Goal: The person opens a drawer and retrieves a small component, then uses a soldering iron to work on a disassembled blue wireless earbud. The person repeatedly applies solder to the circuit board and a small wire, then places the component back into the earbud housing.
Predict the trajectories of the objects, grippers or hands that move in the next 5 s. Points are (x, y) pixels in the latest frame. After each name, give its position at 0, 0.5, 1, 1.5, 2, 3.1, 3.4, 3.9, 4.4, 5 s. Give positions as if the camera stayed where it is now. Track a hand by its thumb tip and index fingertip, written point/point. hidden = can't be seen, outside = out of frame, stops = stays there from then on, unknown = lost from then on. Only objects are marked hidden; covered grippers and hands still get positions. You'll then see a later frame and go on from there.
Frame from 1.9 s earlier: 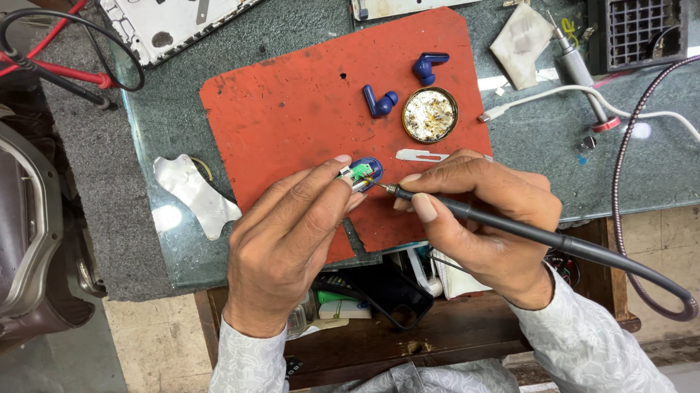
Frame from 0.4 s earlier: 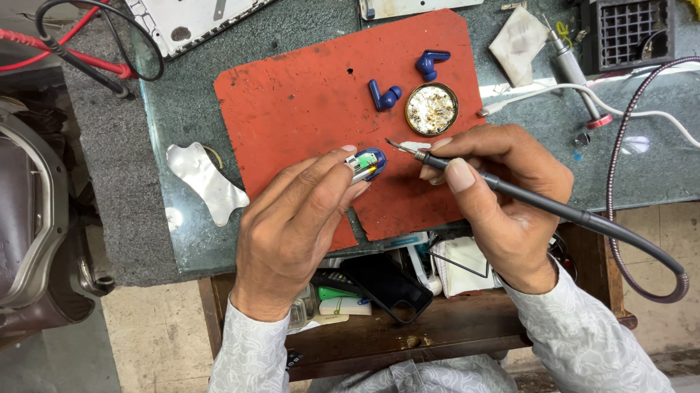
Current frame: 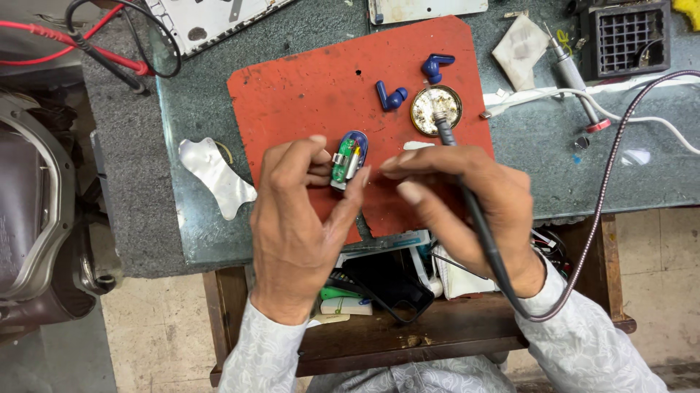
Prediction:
black soldering iron: (470, 199) (458, 204) (456, 193) (490, 177) (491, 217) (489, 217) (489, 216) (491, 216) (495, 210) (533, 221)
blue earbud case with circuit board: (349, 159) (368, 170) (374, 168) stops
left hand: (365, 172)/(323, 138) (378, 199)/(366, 128) (362, 168)/(359, 157) (364, 160)/(360, 151) (361, 162)/(353, 156) (362, 170)/(357, 161) stops
right hand: (407, 184)/(410, 157) (386, 207)/(398, 151) (397, 180)/(405, 148) (454, 161)/(462, 98) (437, 181)/(440, 176) (427, 183)/(433, 180) (428, 181)/(432, 177) (427, 181)/(430, 178) (437, 175)/(440, 170) (477, 177)/(478, 185)

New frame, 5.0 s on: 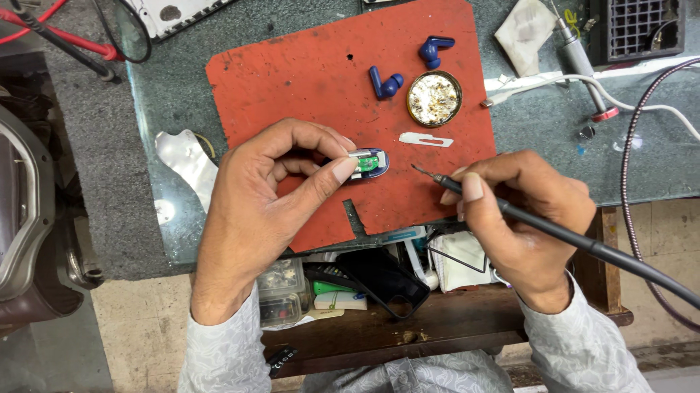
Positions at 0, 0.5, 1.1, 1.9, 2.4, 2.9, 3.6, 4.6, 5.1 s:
black soldering iron: (532, 219) (566, 208) (518, 182) (505, 188) (504, 196) (542, 167) (453, 191) (443, 202) (445, 197)
right hand: (472, 173)/(473, 180) (494, 160)/(490, 174) (463, 134)/(472, 117) (458, 137)/(470, 122) (453, 140)/(465, 127) (489, 112)/(484, 126) (379, 182)/(389, 152) (382, 180)/(371, 153) (382, 175)/(382, 153)

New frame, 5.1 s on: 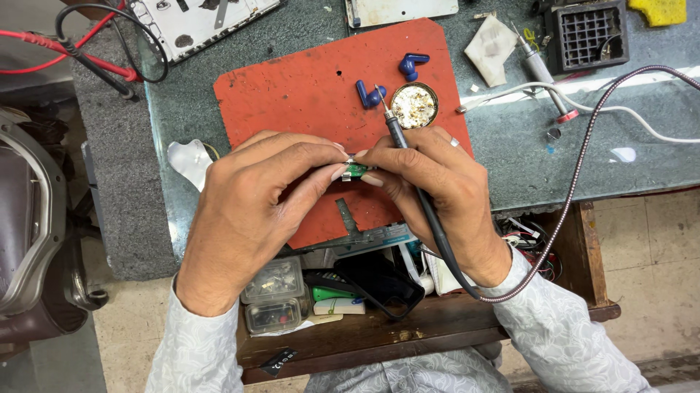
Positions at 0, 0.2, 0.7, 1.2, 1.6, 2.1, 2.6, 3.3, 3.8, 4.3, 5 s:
black soldering iron: (421, 193) (422, 191) (422, 189) (422, 188) (448, 187) (478, 218) (463, 220) (456, 225) (455, 225) (427, 202) (408, 201)
blue earbud case with circuit board: (353, 170) (354, 168) (355, 167) (355, 167) (355, 166) (357, 166) (354, 166) (351, 166) (351, 165) (350, 168) (335, 171)
left hand: (339, 176)/(339, 156) (338, 173)/(340, 155) (335, 172)/(340, 156) (334, 175)/(339, 154) (333, 178)/(341, 157) (336, 178)/(341, 155) (335, 180)/(340, 157) (332, 180)/(337, 158) (333, 178)/(337, 158) (334, 178)/(335, 157) (353, 213)/(311, 156)
right hand: (367, 176)/(365, 155) (368, 175)/(373, 155) (366, 175)/(373, 155) (366, 175)/(374, 155) (409, 151)/(410, 106) (406, 184)/(411, 175) (390, 188)/(398, 177) (391, 188)/(401, 180) (387, 189)/(399, 179) (369, 188)/(379, 145) (346, 198)/(371, 165)

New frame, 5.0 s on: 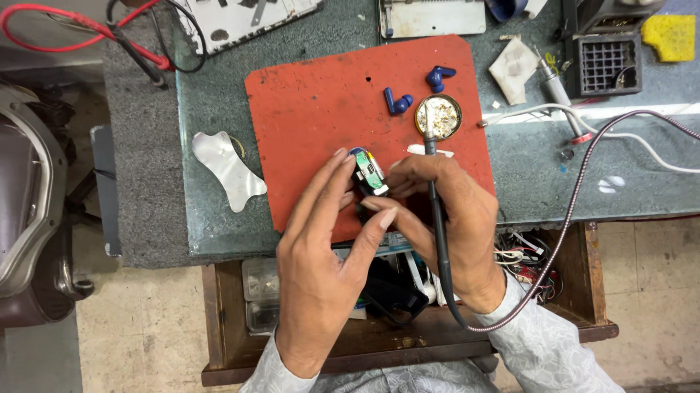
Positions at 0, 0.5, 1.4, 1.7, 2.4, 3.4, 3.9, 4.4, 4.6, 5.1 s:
black soldering iron: (435, 204) (473, 203) (492, 201) (490, 200) (486, 200) (490, 204) (488, 203) (488, 204) (487, 204) (494, 200)
left hand: (383, 213)/(347, 156) (353, 188)/(349, 146) (362, 186)/(364, 159) (362, 186)/(366, 162) (361, 188)/(364, 166) (364, 186)/(368, 167) (361, 185)/(368, 169) (359, 182)/(365, 170) (356, 180)/(365, 171) (359, 182)/(362, 165)
right hand: (374, 199)/(402, 169) (438, 176)/(435, 125) (433, 166)/(427, 171) (429, 165)/(424, 169) (426, 166)/(420, 172) (430, 169)/(425, 177) (429, 170)/(424, 178) (427, 171)/(423, 180) (427, 170)/(423, 179) (443, 161)/(437, 156)

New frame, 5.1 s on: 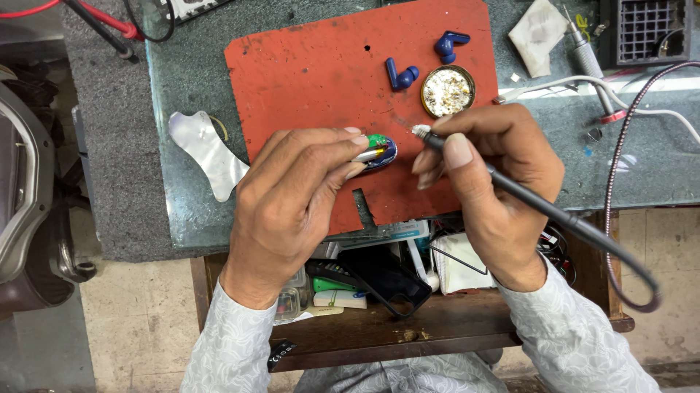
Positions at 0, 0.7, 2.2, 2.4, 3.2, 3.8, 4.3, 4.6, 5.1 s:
black soldering iron: (514, 189) (477, 181) (497, 172) (500, 171) (500, 194) (501, 198) (550, 168) (546, 171) (539, 171)
blue earbud case with circuit board: (374, 153) (382, 169) (384, 166) (350, 141) (352, 134) stops
tiny metal component: hidden hidden (411, 150) (412, 148) (398, 190) (398, 180) (389, 168) stops
left hand: (358, 165)/(359, 146) (367, 178)/(340, 113) (374, 174)/(340, 113) (346, 153)/(324, 112) (397, 199)/(385, 175) (394, 190)/(391, 161) (383, 186)/(384, 160) (380, 187)/(381, 162) (378, 188)/(380, 166)
right hand: (455, 142)/(448, 136) (411, 154)/(416, 121) (425, 145)/(444, 116) (427, 141)/(447, 117) (419, 182)/(424, 155) (418, 179)/(427, 151) (503, 107)/(494, 66) (499, 119)/(503, 106) (494, 123)/(501, 108)

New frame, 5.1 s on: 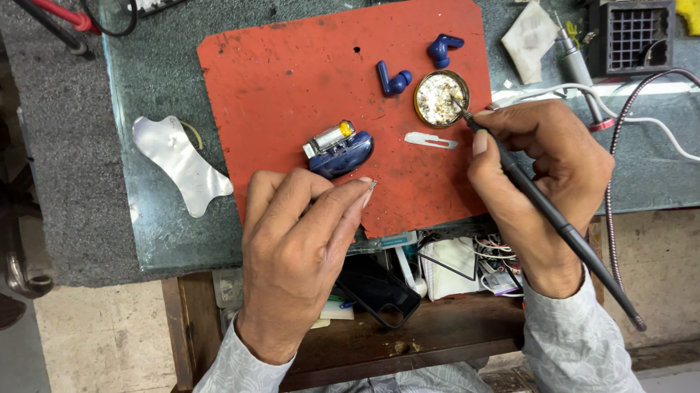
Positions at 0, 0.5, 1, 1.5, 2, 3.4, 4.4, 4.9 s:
black soldering iron: (527, 189) (481, 269) (472, 262) stops
right hand: (483, 137)/(490, 121) (431, 227)/(436, 205) (411, 223)/(417, 197) stops

